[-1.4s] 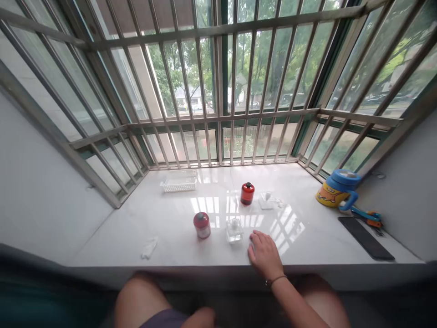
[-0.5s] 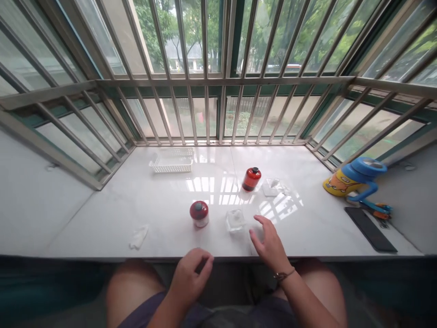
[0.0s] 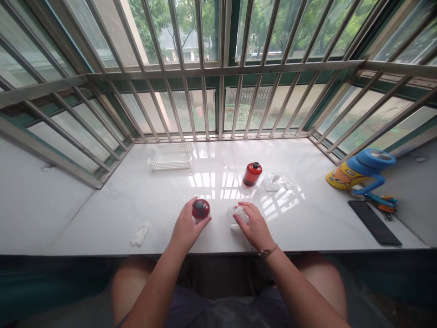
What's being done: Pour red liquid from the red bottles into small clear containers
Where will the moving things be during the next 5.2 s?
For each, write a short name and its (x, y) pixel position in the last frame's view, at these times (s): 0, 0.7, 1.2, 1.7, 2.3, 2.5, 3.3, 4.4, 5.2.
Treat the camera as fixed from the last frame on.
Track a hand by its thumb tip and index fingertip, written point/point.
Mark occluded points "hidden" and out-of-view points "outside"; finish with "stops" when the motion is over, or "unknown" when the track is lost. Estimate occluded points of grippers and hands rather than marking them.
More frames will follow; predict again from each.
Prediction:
clear square bottle: (236, 218) (241, 223) (242, 224) (242, 225) (243, 226) (243, 226) (243, 226) (243, 223) (241, 221)
white pump dispenser top: (238, 211) (243, 216) (244, 217) (243, 219) (244, 218) (244, 218) (245, 218) (246, 214) (251, 211)
left hand: (207, 217)/(196, 198) (242, 233)/(239, 211) (242, 228)/(240, 211) (240, 227)/(240, 210) (241, 227)/(240, 210) (241, 228)/(240, 211) (239, 227)/(239, 210) (244, 228)/(240, 211) (246, 231)/(240, 211)
right hand: (236, 215)/(236, 208) (238, 220)/(242, 210) (243, 219)/(246, 212) (239, 228)/(247, 206) (242, 231)/(256, 206) (242, 231)/(257, 207) (242, 228)/(254, 205) (244, 219)/(251, 203) (248, 218)/(261, 201)

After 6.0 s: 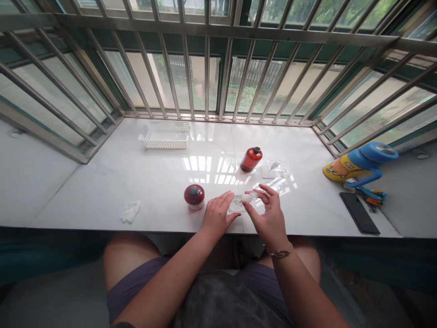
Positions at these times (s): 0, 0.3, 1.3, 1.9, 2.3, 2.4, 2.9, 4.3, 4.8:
red bottle: (195, 197) (195, 197) (195, 197) (195, 197) (195, 197) (194, 197) (214, 232) (216, 255) (208, 251)
white pump dispenser top: (250, 196) (254, 196) (295, 178) (289, 179) stops
black bottle cap: (193, 191) (193, 191) (193, 191) (193, 191) (193, 191) (193, 191) (230, 228) (230, 245) (252, 219)
left hand: (238, 213)/(234, 195) (238, 213)/(234, 195) (235, 211)/(234, 193) (236, 220)/(235, 200) (205, 212)/(184, 193) (203, 204)/(184, 187) (210, 238)/(215, 215) (221, 283)/(225, 246) (210, 277)/(217, 240)
right hand: (245, 202)/(259, 186) (248, 201)/(260, 191) (291, 177)/(304, 174) (269, 198)/(270, 196) (235, 218)/(232, 215) (225, 224)/(222, 220) (221, 226)/(226, 226) (237, 254)/(228, 252) (246, 243)/(233, 235)

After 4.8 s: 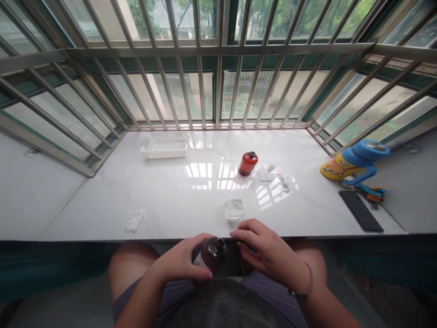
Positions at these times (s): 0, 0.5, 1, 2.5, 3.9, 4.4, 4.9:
red bottle: (209, 255) (197, 227) (201, 227) (206, 227) (205, 228) (211, 227) (215, 224)
black bottle cap: (251, 222) (265, 205) stops
left hand: (212, 280)/(218, 244) (204, 237)/(195, 214) (207, 237)/(198, 214) (212, 238)/(204, 213) (211, 237)/(203, 213) (216, 238)/(209, 212) (218, 236)/(212, 209)
right hand: (244, 245)/(232, 238) (265, 210)/(265, 210) (239, 219)/(241, 194) (233, 226)/(240, 206) (231, 221)/(243, 204) (235, 222)/(245, 200) (236, 223)/(243, 200)

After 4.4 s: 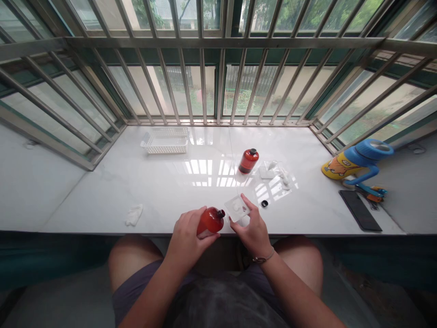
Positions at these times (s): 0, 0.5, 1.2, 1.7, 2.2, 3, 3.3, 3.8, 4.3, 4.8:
right hand: (234, 219)/(244, 196) (235, 219)/(243, 196) (238, 216)/(242, 198) (238, 216)/(242, 199) (239, 216)/(241, 200) (241, 217)/(241, 201) stops

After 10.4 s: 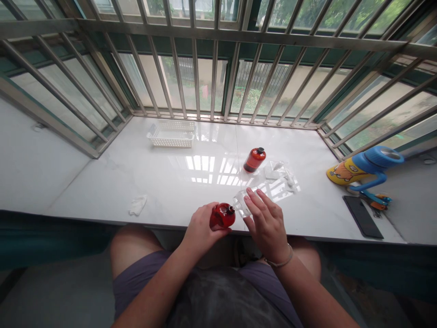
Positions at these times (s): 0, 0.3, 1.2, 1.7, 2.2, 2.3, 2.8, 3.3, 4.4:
red bottle: (222, 217) (222, 217) (222, 217) (214, 215) (200, 210) (205, 211) (218, 217) (217, 218) (220, 219)
clear square bottle: (244, 204) (243, 204) (242, 203) (248, 208) (262, 213) (261, 213) (253, 213) stops
left hand: (227, 230)/(221, 206) (227, 230)/(221, 206) (227, 230)/(221, 206) (221, 227)/(212, 204) (207, 220)/(198, 198) (211, 222)/(202, 198) (222, 232)/(218, 203) (222, 232)/(217, 204) (226, 235)/(220, 207)
right hand: (250, 212)/(244, 198) (249, 212)/(244, 198) (247, 213)/(242, 198) (244, 216)/(253, 197) (261, 221)/(270, 203) (260, 223)/(270, 202) (257, 225)/(256, 197) (257, 223)/(249, 198) (257, 224)/(244, 202)

